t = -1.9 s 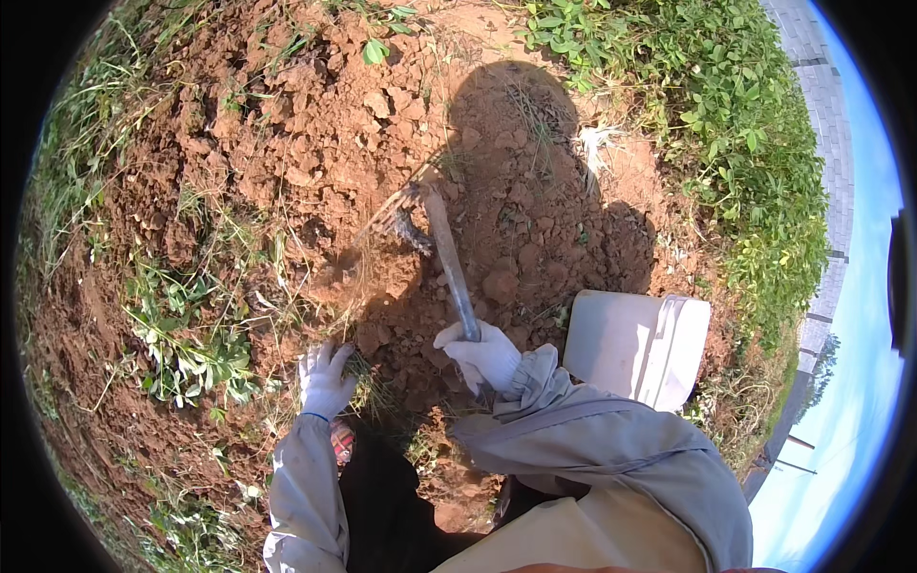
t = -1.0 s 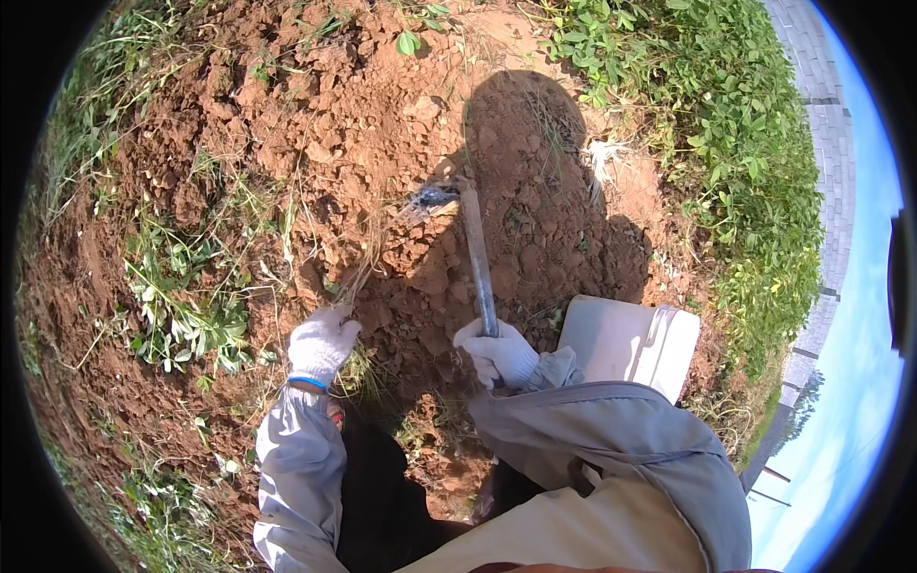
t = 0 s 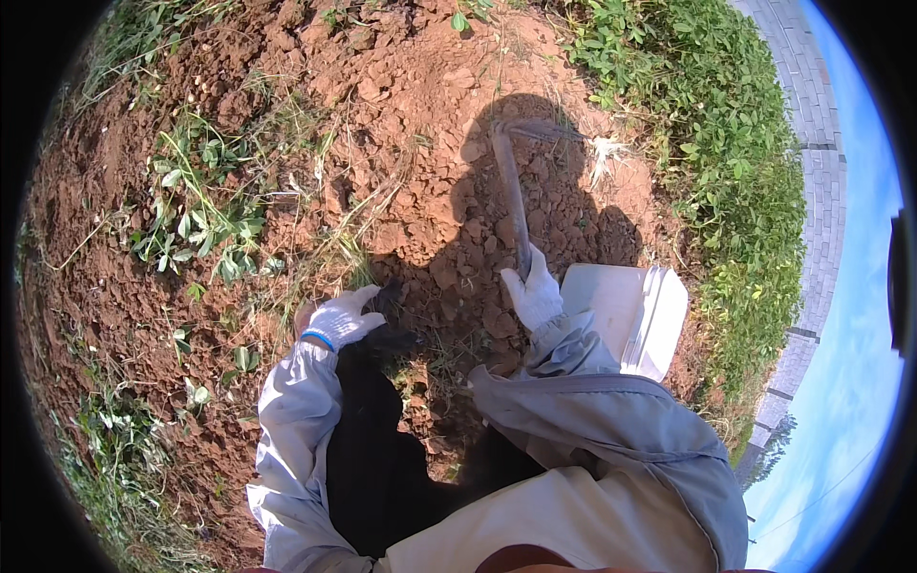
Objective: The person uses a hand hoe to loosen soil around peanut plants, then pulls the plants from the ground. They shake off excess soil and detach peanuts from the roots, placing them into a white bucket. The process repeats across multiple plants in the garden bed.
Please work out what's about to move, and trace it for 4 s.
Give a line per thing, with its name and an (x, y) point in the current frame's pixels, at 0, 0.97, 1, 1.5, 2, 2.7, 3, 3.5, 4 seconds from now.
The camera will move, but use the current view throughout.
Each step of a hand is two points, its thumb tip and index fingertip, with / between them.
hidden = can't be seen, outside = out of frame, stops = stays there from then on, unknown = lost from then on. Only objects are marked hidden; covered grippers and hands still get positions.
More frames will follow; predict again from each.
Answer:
hand hoe with wooden handle: (512, 189) (239, 461) (227, 484) (239, 564) (100, 388) (228, 162) (240, 153) (236, 93) hidden
white plastic bucket: (628, 319) (620, 313) (617, 310) (611, 300) (527, 169) (506, 151) stops
left hand: (380, 319)/(373, 288) (163, 504)/(175, 500) (166, 528)/(173, 522) outside (76, 377)/(80, 366) (177, 193)/(196, 188) (178, 175)/(168, 175) (141, 214)/(138, 202) (137, 180)/(143, 173)
right hand: (505, 274)/(522, 250) (610, 313)/(624, 305) (607, 310)/(620, 306) (631, 282)/(632, 280) (571, 167)/(563, 174) (206, 215)/(222, 212) (216, 211)/(227, 214) (214, 131)/(221, 141) (173, 157)/(187, 135)

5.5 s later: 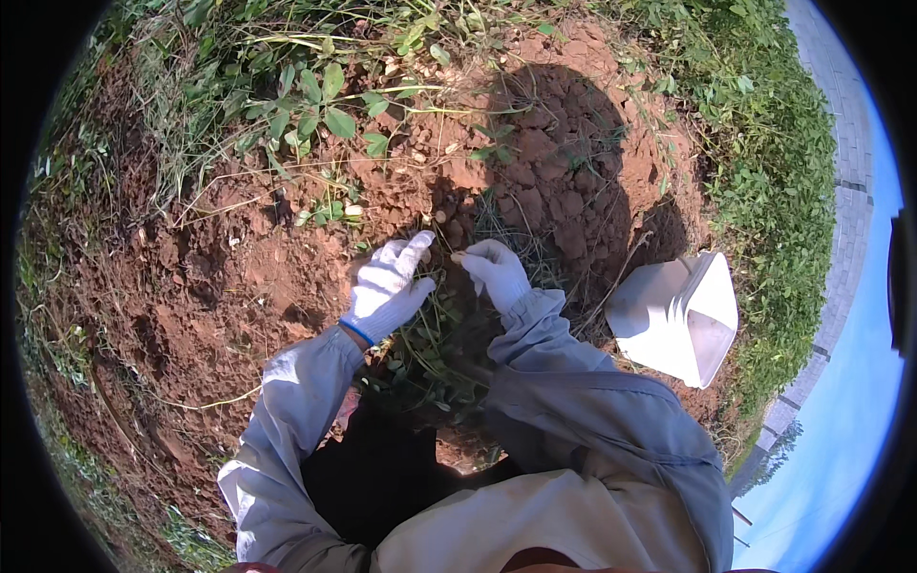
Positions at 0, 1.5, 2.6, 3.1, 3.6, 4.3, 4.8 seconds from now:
leafy peanut plant with pods: (423, 329) (421, 360) (384, 327) (409, 335) (345, 384) (346, 391) (549, 324)
left hand: (428, 278)/(426, 235) (443, 357)/(444, 348) (344, 325)/(342, 286) (366, 356)/(385, 295) (216, 512)/(213, 432) (232, 497)/(266, 417) (697, 266)/(696, 277)
right hand: (460, 256)/(466, 257) (460, 305)/(476, 298) (411, 215)/(408, 208) (735, 319)/(741, 305) (533, 290)/(531, 279) (500, 275)/(489, 270) (623, 386)/(621, 357)

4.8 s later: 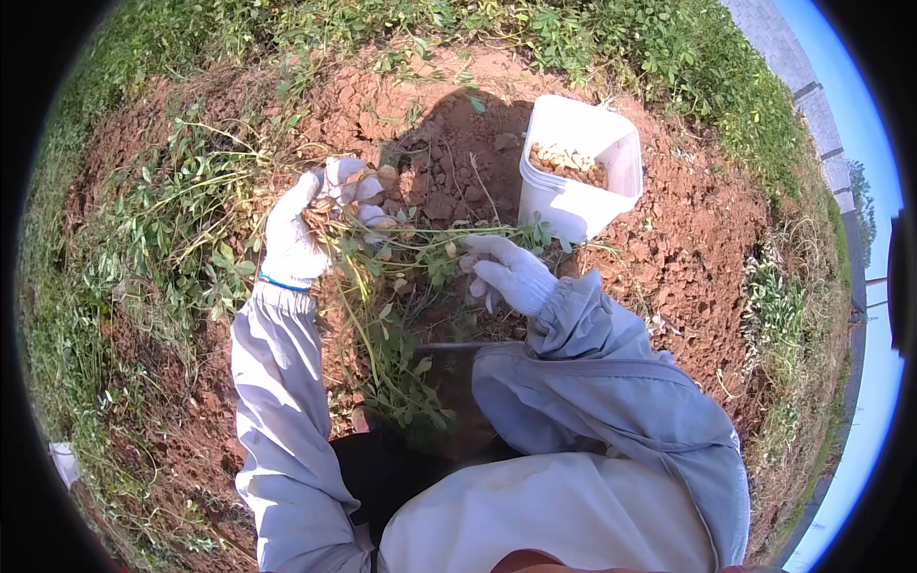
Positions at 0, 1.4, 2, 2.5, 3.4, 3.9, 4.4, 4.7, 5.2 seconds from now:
leafy peanut plant with pods: (390, 272) (428, 290) (441, 297) (418, 283) (424, 302) (428, 300) (449, 302) (448, 307) (462, 299)
left hand: (302, 173)/(356, 162) (423, 188)/(441, 187) (471, 239)/(464, 238) (387, 176)/(397, 191) (351, 194)/(366, 199) (357, 193)/(378, 195) (391, 201)/(411, 215) (396, 208)/(403, 228) (433, 200)/(449, 215)
right hand: (478, 263)/(469, 245) (481, 234)/(464, 237) (482, 244)/(480, 208) (492, 254)/(481, 238) (448, 274)/(441, 228) (451, 270)/(448, 263) (490, 225)/(498, 222) (582, 154)/(596, 135) (467, 237)/(468, 197)

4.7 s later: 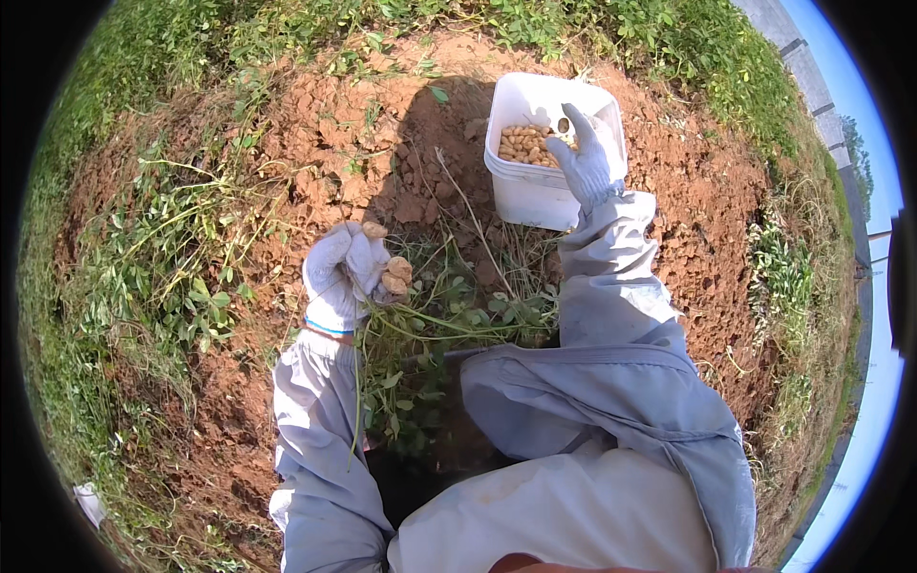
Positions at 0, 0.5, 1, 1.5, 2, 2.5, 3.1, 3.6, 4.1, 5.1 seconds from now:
leafy peanut plant with pods: (408, 332) (424, 320) (425, 338) (418, 338) (399, 337) (407, 333) (415, 328) (383, 360) (329, 335) (330, 362)
left hand: (338, 233)/(350, 253) (381, 215)/(401, 229) (391, 251)/(401, 274) (390, 263)/(399, 287) (323, 251)/(330, 295) (391, 233)/(398, 255) (396, 252)/(402, 277) (387, 307)/(390, 320) (253, 270)/(302, 247) (296, 326)/(309, 300)
right hand: (547, 138)/(563, 113) (421, 252)/(419, 206) (454, 229)/(429, 234) (448, 226)/(427, 237) (498, 201)/(481, 216) (425, 282)/(425, 275) (437, 257)/(418, 236) (465, 388)/(452, 385) (411, 253)/(406, 211) (332, 314)/(338, 298)

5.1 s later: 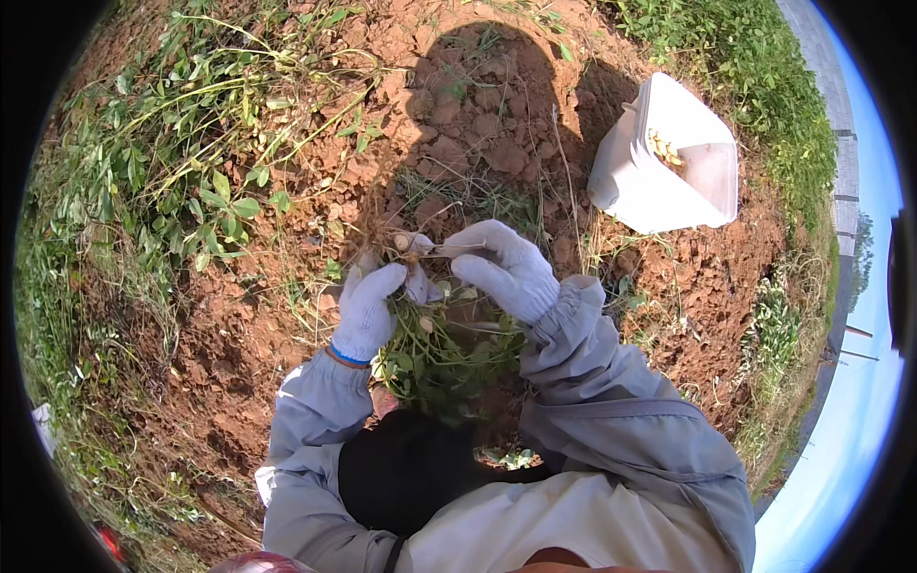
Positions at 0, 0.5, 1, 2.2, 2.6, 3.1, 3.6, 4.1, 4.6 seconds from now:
leafy peanut plant with pods: (433, 329) (450, 344) (430, 358) (438, 372) (438, 370) (435, 367) (424, 380) (445, 386) (427, 395)
left hand: (392, 272)/(416, 240) (411, 264)/(430, 268) (361, 250)/(423, 259) (402, 294)/(428, 327) (429, 288)/(444, 325) (399, 281)/(415, 309) (343, 263)/(378, 316) (397, 305)/(418, 333) (286, 335)/(340, 358)
right hand: (454, 268)/(454, 247) (443, 288)/(445, 262) (479, 336)/(457, 316) (454, 322)/(462, 304) (465, 300)/(471, 277) (460, 312)/(475, 304) (515, 279)/(484, 265) (448, 284)/(432, 272) (639, 140)/(636, 126)

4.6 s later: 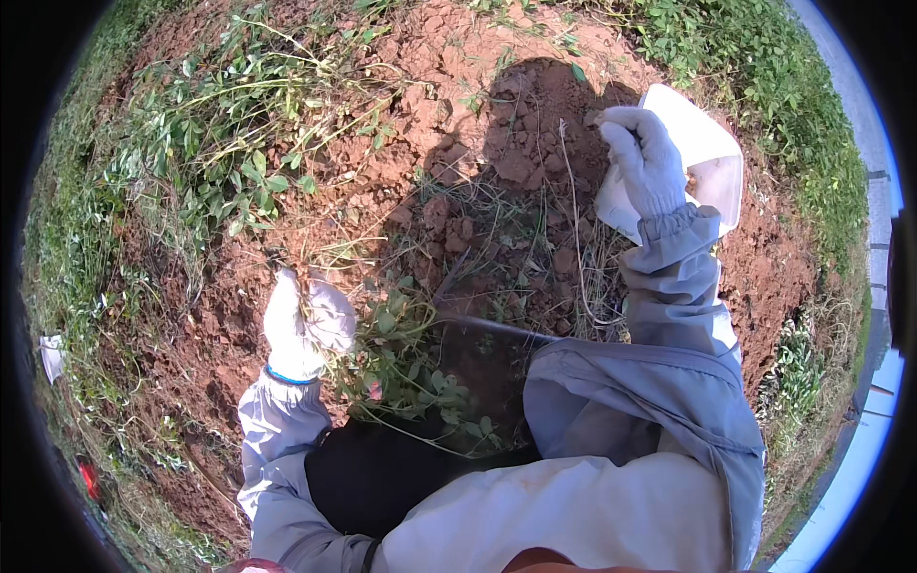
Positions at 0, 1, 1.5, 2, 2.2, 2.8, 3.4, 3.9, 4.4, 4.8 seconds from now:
hand hoe with wooden handle: (487, 325) (459, 324) (458, 343) (441, 323) (431, 294) (406, 106) (450, 239) (465, 233) (410, 188) (513, 245)
leafy peanut plant with pods: (384, 351) (263, 425) (203, 503) hidden hidden hidden hidden hidden hidden hidden
long thin peanut stem: hidden hidden (289, 421) (254, 449) (235, 450) (212, 414) stops
left hand: (275, 271)/(314, 299) (132, 453)/(146, 443) (129, 537)/(131, 519) (335, 426)/(318, 409) (300, 399)/(297, 391) (335, 274)/(317, 254) (327, 259)/(317, 239) (358, 194)/(354, 189) (359, 216)/(353, 205) (354, 216)/(354, 210)
right hand: (606, 132)/(608, 122) (506, 353)/(511, 340) (509, 354)/(511, 345) (495, 347)/(498, 338) (480, 338)/(482, 328) (437, 184)/(432, 177) (448, 278)/(449, 293) (458, 289)/(460, 301) (408, 222)/(412, 238) (509, 268)/(494, 281)

